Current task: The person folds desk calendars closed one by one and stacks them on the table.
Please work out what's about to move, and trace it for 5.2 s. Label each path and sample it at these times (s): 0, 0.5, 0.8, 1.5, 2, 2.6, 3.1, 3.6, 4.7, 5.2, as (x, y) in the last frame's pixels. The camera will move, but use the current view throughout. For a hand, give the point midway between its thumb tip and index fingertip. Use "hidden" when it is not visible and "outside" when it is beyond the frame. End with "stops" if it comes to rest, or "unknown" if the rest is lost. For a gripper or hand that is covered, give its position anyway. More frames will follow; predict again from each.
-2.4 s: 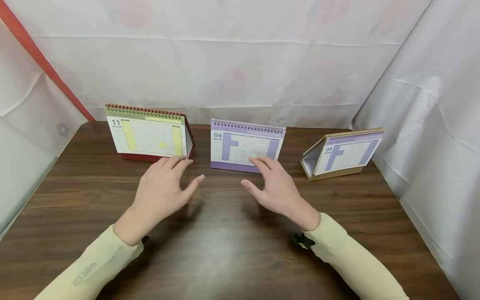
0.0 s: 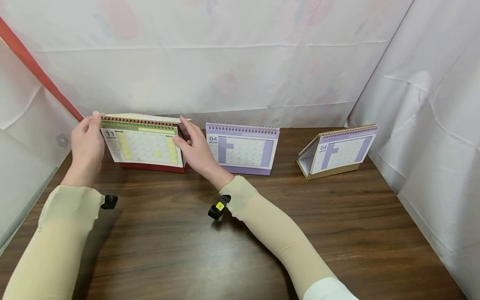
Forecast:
left hand: (92, 111) (90, 107) (88, 107) (75, 109) unknown
right hand: (169, 125) (167, 121) (165, 120) (162, 129) (164, 139) (166, 149) (172, 147) (172, 144) (173, 143) (171, 140)

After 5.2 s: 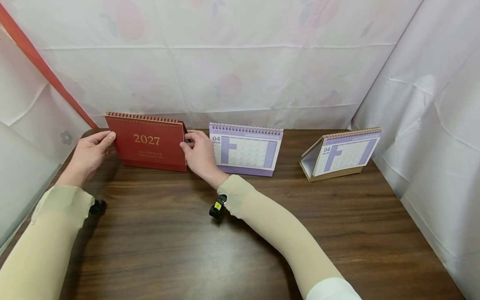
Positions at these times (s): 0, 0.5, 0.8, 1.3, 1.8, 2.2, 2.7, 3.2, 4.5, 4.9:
red desk calendar: (148, 142) (147, 143) (145, 145) (151, 155) (184, 172) (220, 179) (233, 189) (232, 195) (235, 194) (235, 188)
left hand: (108, 133) (107, 133) (101, 134) (100, 148) (131, 171) (171, 182) (186, 192) (185, 202) (186, 211) (188, 200)
right hand: (174, 140) (174, 141) (173, 142) (185, 152) (220, 165) (255, 172) (267, 185) (264, 201) (268, 208) (267, 198)

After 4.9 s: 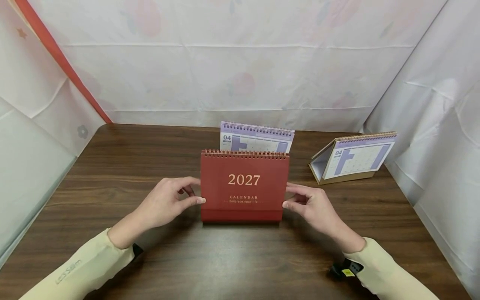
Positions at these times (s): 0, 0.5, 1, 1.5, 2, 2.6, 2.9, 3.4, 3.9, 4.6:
red desk calendar: (244, 187) (241, 197) (242, 206) (241, 213) stops
left hand: (198, 197) (199, 196) (201, 200) (201, 204) (198, 198) (210, 223) (211, 227) (212, 227) (209, 220) (203, 199)
right hand: (276, 199) (272, 197) (271, 202) (269, 207) (272, 204) (262, 221) (260, 232) (260, 233) (264, 220) (267, 219)

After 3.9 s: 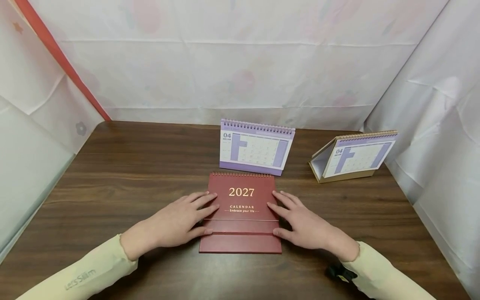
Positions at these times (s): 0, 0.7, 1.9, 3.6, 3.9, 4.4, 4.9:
red desk calendar: (241, 212) (241, 213) (231, 208) (156, 201) (155, 202) (150, 200) (150, 200)
left hand: (209, 219) (203, 197) (193, 192) unknown
right hand: (264, 218) (267, 217) (261, 205) (177, 193) (177, 194) (184, 188) (209, 171)

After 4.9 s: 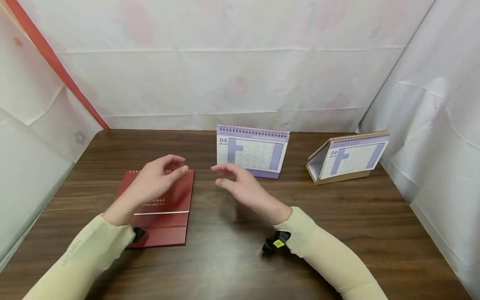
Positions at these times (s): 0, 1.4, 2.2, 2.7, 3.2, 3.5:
left hand: (178, 166) (213, 131) (213, 130) (212, 127) stops
right hand: (205, 175) (278, 139) (284, 133) (286, 129) stops

